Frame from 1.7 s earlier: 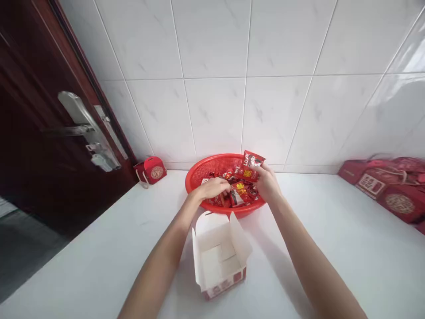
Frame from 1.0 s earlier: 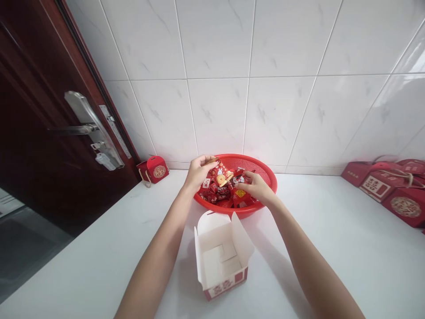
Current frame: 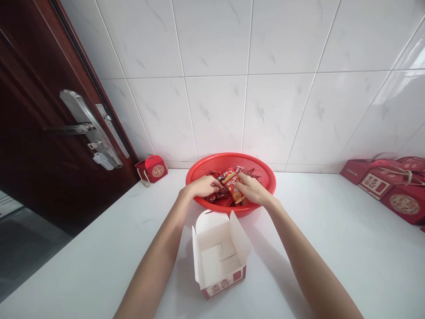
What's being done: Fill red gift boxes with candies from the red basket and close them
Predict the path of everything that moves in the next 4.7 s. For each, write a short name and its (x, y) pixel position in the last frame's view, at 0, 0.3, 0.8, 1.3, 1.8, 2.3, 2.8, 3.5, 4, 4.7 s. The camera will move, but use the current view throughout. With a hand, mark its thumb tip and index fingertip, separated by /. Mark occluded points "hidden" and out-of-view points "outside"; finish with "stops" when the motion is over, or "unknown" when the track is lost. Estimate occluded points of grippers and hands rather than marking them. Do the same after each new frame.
red cookie packet with gold edges: (232, 183) (239, 178) (242, 168) (247, 165) (244, 166) (244, 165) (244, 165) (246, 164) (251, 162) (252, 162)
red candy with white label: hidden (223, 179) (231, 174) (238, 169) (238, 171) (239, 170) (239, 170) (242, 169) (245, 167) (246, 166)
left hand: (219, 192)/(220, 193) (221, 182)/(220, 182) (231, 176)/(229, 172) (241, 178)/(236, 177) (239, 176)/(237, 173) (241, 175)/(238, 175) (239, 172)/(237, 174) (240, 174)/(236, 176) (231, 197)/(221, 198) (229, 169)/(225, 165)
right hand: (233, 183)/(239, 185) (239, 177)/(242, 177) (236, 169)/(237, 170) (236, 174)/(240, 168) (236, 170)/(236, 169) (236, 170)/(235, 168) (236, 172)/(236, 169) (237, 171)/(238, 168) (239, 168)/(242, 165) (240, 169)/(242, 164)

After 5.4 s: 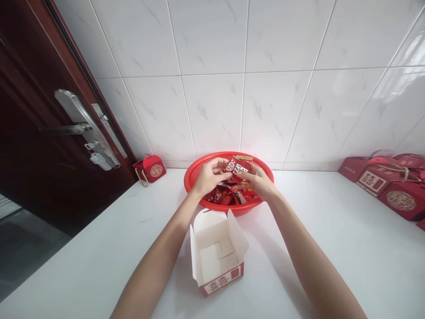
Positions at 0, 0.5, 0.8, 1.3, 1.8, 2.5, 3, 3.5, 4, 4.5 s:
red cookie packet with gold edges: (244, 162) (245, 164) (248, 163) (245, 163) (246, 162) (244, 163) (248, 163) (264, 152) (269, 150) (260, 155)
red candy with white label: (242, 168) (243, 171) (244, 170) (242, 170) (243, 169) (241, 170) (245, 169) (259, 162) (262, 165) (256, 166)
red 520 candy packet: (230, 166) (234, 169) (234, 167) (233, 168) (234, 167) (232, 168) (236, 165) (250, 153) (257, 152) (239, 165)
left hand: (234, 174)/(230, 166) (233, 171)/(234, 166) (216, 178)/(218, 180) (211, 198)/(223, 192) (224, 195)/(218, 191) (224, 168)/(225, 160) (224, 169)/(224, 160) (224, 161)/(227, 156) (222, 159)/(229, 160) (214, 156)/(222, 150)
right hand: (235, 171)/(233, 164) (235, 172)/(236, 167) (236, 172)/(237, 166) (234, 173)/(235, 166) (234, 173)/(235, 167) (234, 173)/(234, 167) (239, 172)/(237, 165) (252, 162)/(252, 158) (256, 160)/(247, 155) (243, 172)/(238, 163)

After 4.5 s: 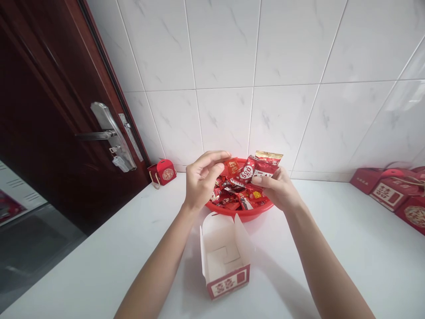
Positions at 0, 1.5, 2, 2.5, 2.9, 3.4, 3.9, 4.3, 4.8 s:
red cookie packet with gold edges: (267, 163) (259, 172) (257, 168) (259, 169) (253, 171) (262, 168) (253, 171) (234, 183) (229, 226)
red candy with white label: (263, 173) (256, 181) (253, 179) (256, 179) (247, 184) (223, 223) (231, 261) stops
red 520 candy packet: (248, 171) (239, 182) (234, 174) (220, 268) stops
left hand: (225, 162)/(232, 157) (239, 195)/(242, 177) (239, 180)/(235, 181) (225, 233)/(234, 227) (247, 195)/(236, 204) (225, 229)/(210, 233) (231, 226)/(227, 233) (235, 172)/(232, 177) (228, 176)/(226, 181)
right hand: (251, 178)/(246, 169) (246, 190)/(242, 180) (242, 180)/(237, 170) (244, 176)/(246, 178) (236, 178)/(240, 182) (247, 167)/(248, 176) (246, 169)/(244, 172) (236, 183)/(227, 176) (229, 214)/(225, 207)

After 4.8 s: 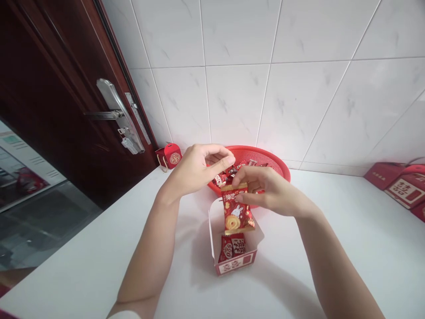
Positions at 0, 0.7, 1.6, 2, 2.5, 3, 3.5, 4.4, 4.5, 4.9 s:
red gift box with white interior: (234, 241) (234, 241) (242, 251) (246, 252) (245, 253) (243, 252) (241, 253) (242, 260) (242, 261) (245, 272)
red cookie packet with gold edges: (237, 209) (240, 254) (240, 254) (240, 254) hidden hidden hidden hidden hidden hidden
left hand: (238, 159)/(235, 165) (233, 188)/(230, 196) (228, 213)/(235, 213) (223, 249)/(228, 229) (232, 231)/(227, 225) (233, 226)/(233, 232) (235, 227)/(243, 222) (269, 229)/(269, 224) (272, 230)/(270, 225) (262, 267)/(283, 245)
right hand: (237, 199)/(233, 191) (249, 208)/(243, 210) (256, 215)/(243, 224) (255, 214)/(242, 214) (252, 220)/(247, 224) (266, 252)/(245, 235) (266, 263)/(245, 239) (260, 256)/(257, 227) (260, 259)/(256, 233) (271, 248)/(266, 255)

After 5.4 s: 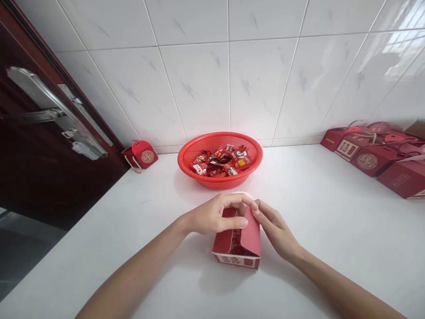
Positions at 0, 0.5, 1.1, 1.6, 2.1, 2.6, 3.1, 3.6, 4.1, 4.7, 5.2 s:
red gift box with white interior: (238, 237) (242, 235) (247, 227) (246, 223) (244, 224) (245, 227) (247, 230) (243, 218) (246, 214) (247, 212) (246, 207)
left hand: (251, 222)/(258, 215) (251, 237)/(264, 215) (250, 217)/(254, 195) (254, 224)/(249, 185) (249, 220)/(238, 179) (241, 193)/(241, 201) (247, 221)/(241, 218) (244, 205)/(238, 205) (243, 200)/(248, 199) (250, 227)/(247, 199) (246, 222)/(246, 198)
right hand: (253, 207)/(252, 222) (256, 205)/(247, 216) (248, 220)/(242, 208) (256, 208)/(245, 205) (258, 219)/(247, 194) (253, 210)/(247, 201) (256, 203)/(254, 198) (256, 211)/(249, 203) (253, 214)/(244, 198) stops

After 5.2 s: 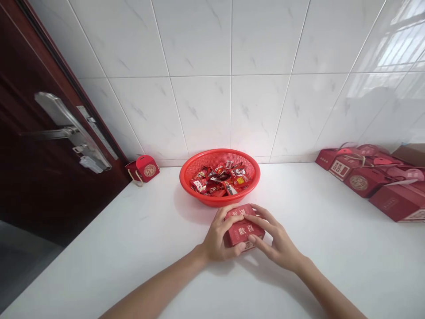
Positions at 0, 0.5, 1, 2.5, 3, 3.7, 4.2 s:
red gift box with white interior: (244, 228) (240, 228) (238, 230) (241, 226) (241, 225) (239, 226) (236, 232)
left hand: (244, 244)/(244, 218) (243, 248)/(241, 221) (238, 252)/(236, 222) (239, 239)/(240, 213) (238, 239)/(239, 217) (237, 243)/(240, 218) (235, 241)/(233, 216)
right hand: (250, 236)/(243, 215) (247, 241)/(243, 217) (243, 242)/(241, 220) (245, 233)/(241, 213) (247, 235)/(245, 210) (249, 233)/(243, 212) (250, 236)/(251, 207)

